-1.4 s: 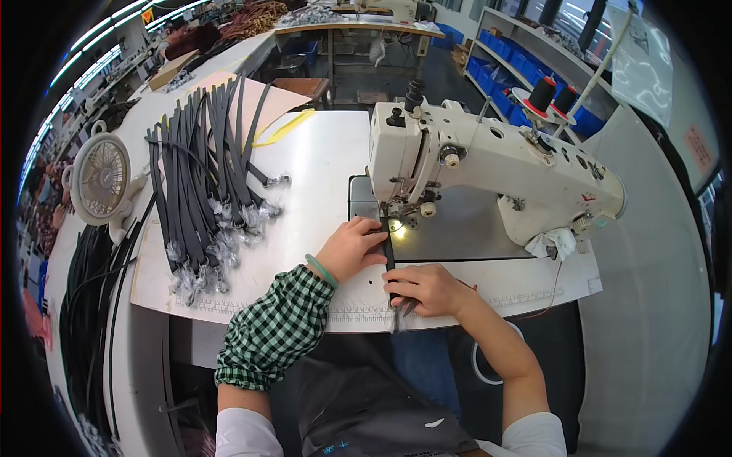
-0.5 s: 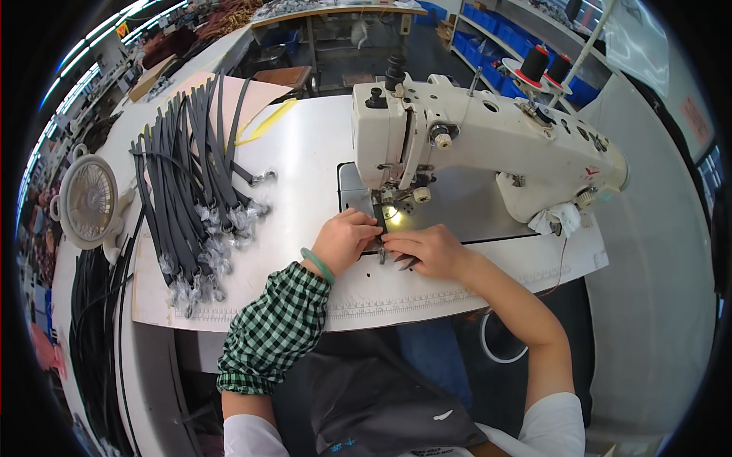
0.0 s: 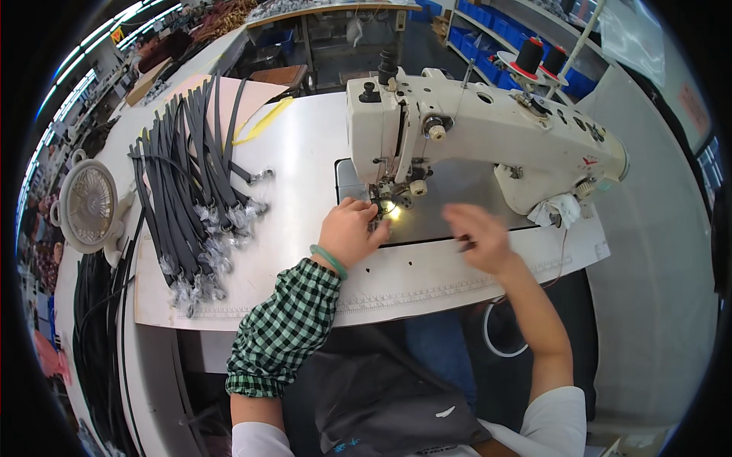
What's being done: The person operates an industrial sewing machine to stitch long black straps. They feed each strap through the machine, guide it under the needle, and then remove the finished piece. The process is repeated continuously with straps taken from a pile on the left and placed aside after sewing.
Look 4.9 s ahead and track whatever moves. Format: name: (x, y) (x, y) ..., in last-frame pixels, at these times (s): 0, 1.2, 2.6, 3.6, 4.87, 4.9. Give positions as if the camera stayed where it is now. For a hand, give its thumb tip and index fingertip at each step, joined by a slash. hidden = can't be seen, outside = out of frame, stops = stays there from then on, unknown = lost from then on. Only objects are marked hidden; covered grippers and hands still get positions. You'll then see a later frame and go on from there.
right hand: (461, 229)/(453, 216) (626, 152)/(625, 156) (627, 158)/(625, 161) (626, 173)/(618, 171) (619, 181)/(613, 179) (619, 181)/(612, 179)

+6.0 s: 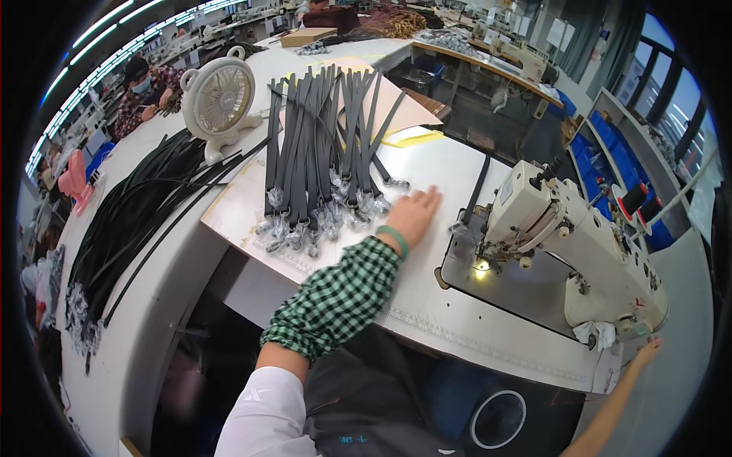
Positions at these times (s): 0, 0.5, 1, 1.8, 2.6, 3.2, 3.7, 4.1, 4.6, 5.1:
black strap with wrapped clasp: hidden (366, 139) (376, 321) (417, 318) (429, 329) (432, 331) (433, 335) (429, 338) stops
left hand: (428, 211)/(435, 198) (367, 195)/(376, 183) (466, 254)/(461, 279) (421, 241)/(418, 216) (456, 273)/(467, 262) (454, 272)/(470, 266) (460, 274)/(473, 266) (455, 271)/(472, 262) stops
right hand: (659, 335)/(655, 334) (530, 342)/(514, 340) (413, 375)/(396, 382) (396, 390)/(387, 400) (659, 344)/(655, 339) (669, 293)/(668, 299) (666, 325)/(660, 324) (666, 314)/(661, 319) (666, 317)/(663, 317) (653, 338)/(649, 334)

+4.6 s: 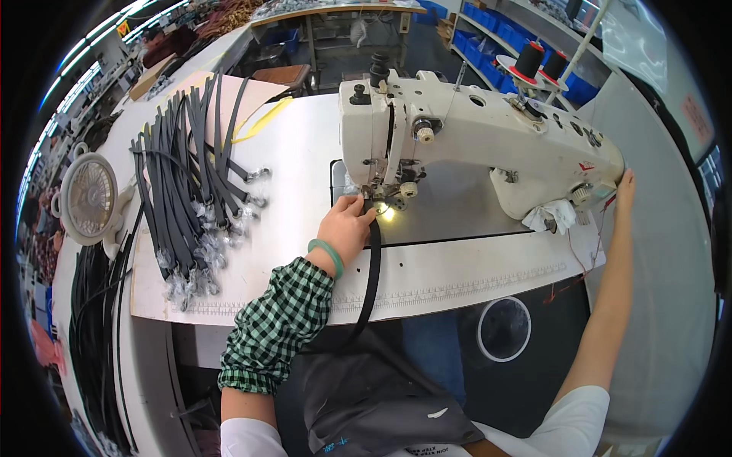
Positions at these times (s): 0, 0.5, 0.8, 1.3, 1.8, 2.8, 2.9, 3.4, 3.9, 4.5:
black strap with wrapped clasp: (367, 308) (368, 306) (369, 304) (369, 304) (361, 310) (363, 308) (363, 307) (362, 310) (363, 311) (385, 304)
right hand: (627, 167)/(624, 168) (623, 193)/(616, 189) (629, 169)/(627, 173) (627, 187)/(619, 185) (621, 179)/(610, 175) (628, 151)/(629, 156) (628, 149)/(628, 151) (633, 162)/(631, 164) (619, 190)/(608, 186) (439, 254)/(436, 246)

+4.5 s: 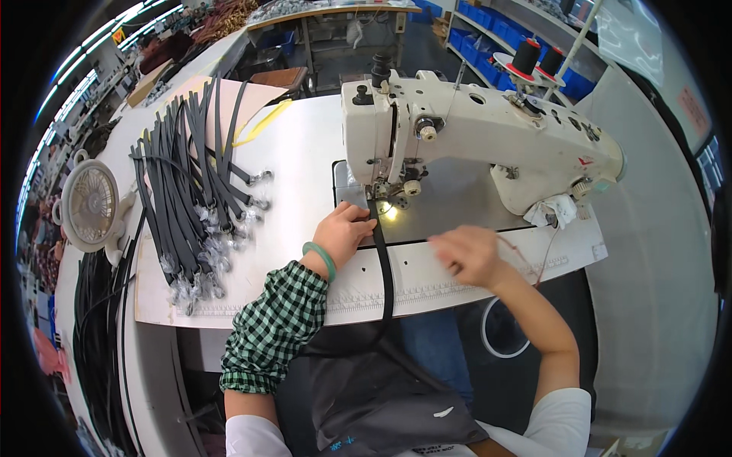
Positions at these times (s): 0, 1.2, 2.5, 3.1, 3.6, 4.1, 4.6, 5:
black strap with wrapped clasp: hidden hidden (323, 143) (296, 134) (87, 247) hidden hidden hidden
black strap with wrapped clasp: (389, 303) (394, 269) (389, 297) (398, 289) (396, 287) (395, 297) stops
thread snips on red cord: (455, 268) (424, 254) (403, 280) (407, 282) (407, 282) (405, 282) (400, 288) (401, 290)
left hand: (365, 232)/(374, 221) (373, 151)/(365, 132) (339, 226)/(334, 203) (294, 204)/(285, 181) unknown
right hand: (440, 252)/(437, 244) (406, 256)/(400, 239) (386, 267)/(388, 258) (395, 272)/(390, 266) (391, 273)/(386, 269) (389, 276)/(388, 269) (386, 286)/(385, 276) (386, 287)/(386, 277)

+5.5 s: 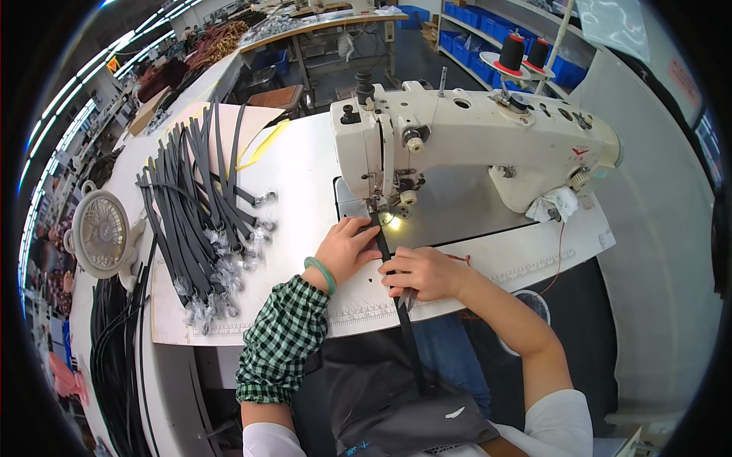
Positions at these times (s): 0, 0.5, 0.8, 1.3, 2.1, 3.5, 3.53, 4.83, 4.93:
black strap with wrapped clasp: (400, 306) (393, 281) (387, 259) (383, 245) (379, 235) hidden hidden (293, 177) (292, 178)
thread snips on red cord: (408, 298) (408, 298) (409, 297) (408, 298) (411, 295) (461, 288) (473, 280) hidden hidden
left hand: (376, 255)/(377, 228) (376, 255)/(377, 227) (377, 255)/(377, 227) (376, 254)/(378, 226) (378, 255)/(378, 227) (364, 201)/(368, 196) (364, 202)/(368, 195) (366, 218)/(365, 214) (365, 217)/(365, 212)
right hand: (394, 295)/(393, 285) (392, 294)/(395, 284) (393, 294)/(396, 284) (393, 294)/(395, 283) (396, 293)/(397, 283) (439, 280)/(441, 267) (459, 266)/(459, 255) (623, 153)/(616, 156) (622, 152)/(616, 156)

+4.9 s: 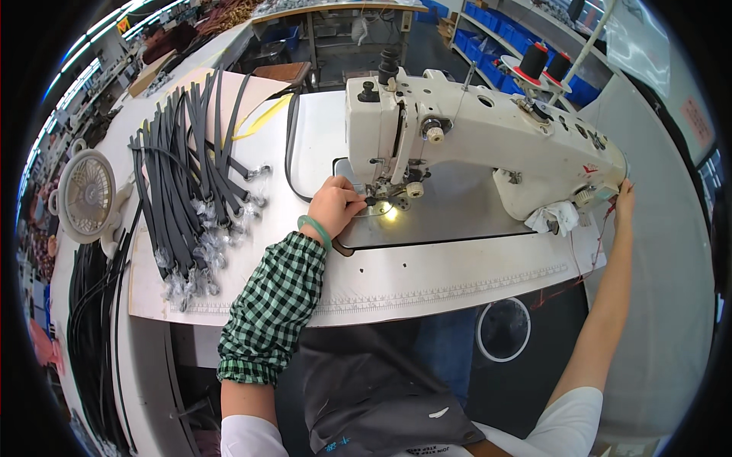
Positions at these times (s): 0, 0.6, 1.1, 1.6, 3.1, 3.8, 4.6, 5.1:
black strap with wrapped clasp: (291, 154) (287, 151) (289, 146) (284, 147) (281, 184) (307, 351) (393, 345) (396, 337)
thread snips on red cord: hidden hidden hidden hidden hidden (414, 312) (398, 290) (404, 300)
left hand: (361, 204)/(361, 199) (360, 206)/(362, 200) (361, 205)/(361, 198) (358, 203)/(358, 197) (312, 227)/(317, 220) (383, 260)/(370, 219) (383, 403)/(381, 385) (382, 390)/(376, 380)
right hand: (625, 177)/(618, 179) (624, 175)/(618, 180) (629, 173)/(623, 175) (624, 176)/(619, 177) (620, 190)/(614, 191) (396, 306)/(387, 294) (387, 285)/(383, 277) (393, 296)/(393, 291)

